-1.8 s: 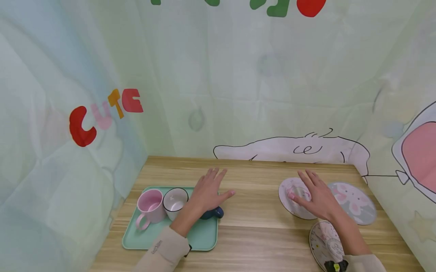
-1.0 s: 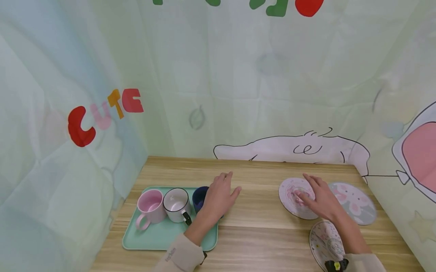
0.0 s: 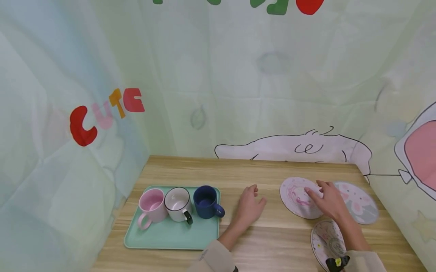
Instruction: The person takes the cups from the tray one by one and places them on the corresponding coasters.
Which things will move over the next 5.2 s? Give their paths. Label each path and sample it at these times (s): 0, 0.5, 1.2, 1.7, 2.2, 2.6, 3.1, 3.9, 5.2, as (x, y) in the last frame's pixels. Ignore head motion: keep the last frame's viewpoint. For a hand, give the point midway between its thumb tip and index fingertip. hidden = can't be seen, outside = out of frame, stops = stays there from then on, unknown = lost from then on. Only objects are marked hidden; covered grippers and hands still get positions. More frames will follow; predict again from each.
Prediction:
pink round cartoon coaster: (302, 198) (302, 198) (302, 198) (302, 198) (302, 198) (303, 197) (303, 199) (303, 198) (286, 190)
left hand: (252, 190) (260, 191) (269, 191) (274, 195) (273, 189) (273, 188) (274, 190) (273, 190) (256, 181)
right hand: (302, 184) (311, 189) (312, 191) (313, 191) (311, 191) (311, 191) (315, 191) (315, 194) (299, 186)

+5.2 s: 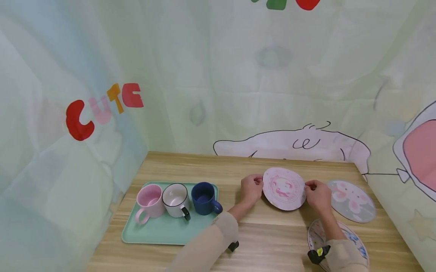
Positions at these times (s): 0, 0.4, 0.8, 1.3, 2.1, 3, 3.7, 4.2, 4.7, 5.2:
pink round cartoon coaster: (284, 188) (277, 186) (268, 183) (262, 184) (255, 186) stops
left hand: (254, 179) (246, 176) (238, 174) (232, 175) (226, 176) (226, 178) stops
right hand: (297, 185) (289, 182) (280, 179) (274, 179) (267, 179) (266, 182) stops

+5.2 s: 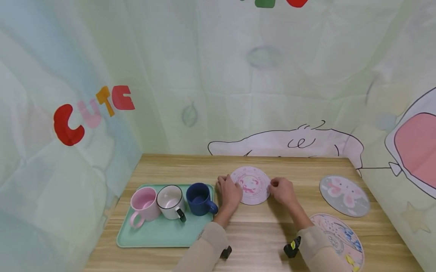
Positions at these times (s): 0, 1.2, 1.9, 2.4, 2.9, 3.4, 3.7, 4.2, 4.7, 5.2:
left hand: (225, 178) (248, 175) (259, 175) (262, 177) (266, 175) (277, 176) (283, 180) (289, 188) (293, 196) (298, 209)
right hand: (261, 183) (271, 185) (287, 182) (298, 181) (307, 182) (320, 184) (325, 185) (331, 189) (331, 195) (326, 201)

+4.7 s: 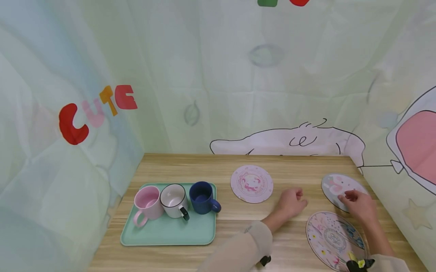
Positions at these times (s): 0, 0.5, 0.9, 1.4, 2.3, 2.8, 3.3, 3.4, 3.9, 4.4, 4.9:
colorful floral round coaster: (335, 240) (335, 240) (335, 240) (335, 240) (335, 241) (334, 238) (332, 237) (331, 237) (323, 231) (313, 218) (310, 212)
left hand: (296, 194) (300, 207) (303, 213) (303, 215) unknown
right hand: (333, 193) (328, 199) (323, 207) (323, 210) (326, 210) (323, 208) (323, 208) (323, 209) (323, 208) (317, 198) (315, 193)

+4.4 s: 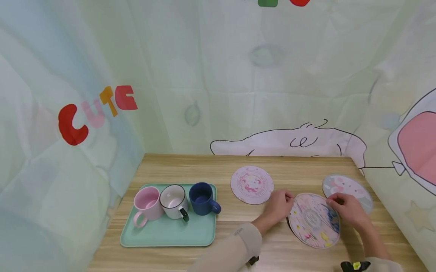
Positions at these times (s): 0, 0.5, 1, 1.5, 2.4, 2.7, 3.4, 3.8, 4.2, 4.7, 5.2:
colorful floral round coaster: (314, 220) (310, 214) (309, 212) (305, 204) (301, 191) stops
left hand: (283, 198) (278, 200) (276, 197) (273, 188) (271, 176) (270, 176) (268, 177) (268, 178) (267, 178) (267, 180) (272, 176)
right hand: (318, 200) (315, 194) (314, 192) (312, 186) (309, 175) (307, 175) (305, 176) (305, 178) (303, 179) (306, 180) (314, 180)

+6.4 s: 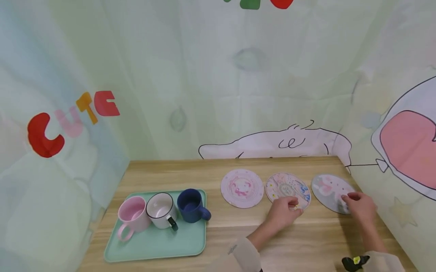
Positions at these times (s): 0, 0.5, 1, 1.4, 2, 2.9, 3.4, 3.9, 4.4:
left hand: (291, 203) (292, 220) (285, 234) (269, 235) (226, 212) (174, 179) (151, 172) (128, 177) (123, 184)
right hand: (336, 194) (344, 202) (344, 205) (334, 201) (274, 198) (237, 198) (225, 200) (212, 200) (204, 200)

